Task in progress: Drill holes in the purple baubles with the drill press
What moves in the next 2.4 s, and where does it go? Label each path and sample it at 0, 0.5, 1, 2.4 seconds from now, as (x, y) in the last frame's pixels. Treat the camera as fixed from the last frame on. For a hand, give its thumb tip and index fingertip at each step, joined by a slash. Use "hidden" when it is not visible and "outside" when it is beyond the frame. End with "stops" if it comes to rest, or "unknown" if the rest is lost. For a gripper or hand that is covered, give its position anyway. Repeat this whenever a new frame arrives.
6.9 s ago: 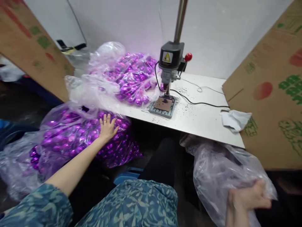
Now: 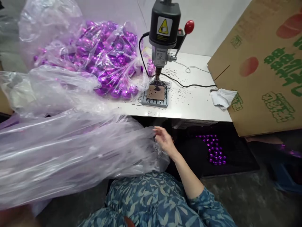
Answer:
empty clear plastic bag: (83, 154) (168, 132) (170, 132) (148, 139)
right hand: (149, 142)/(150, 132) (187, 125)/(187, 121) (209, 122)/(214, 118) (184, 122)/(196, 110)

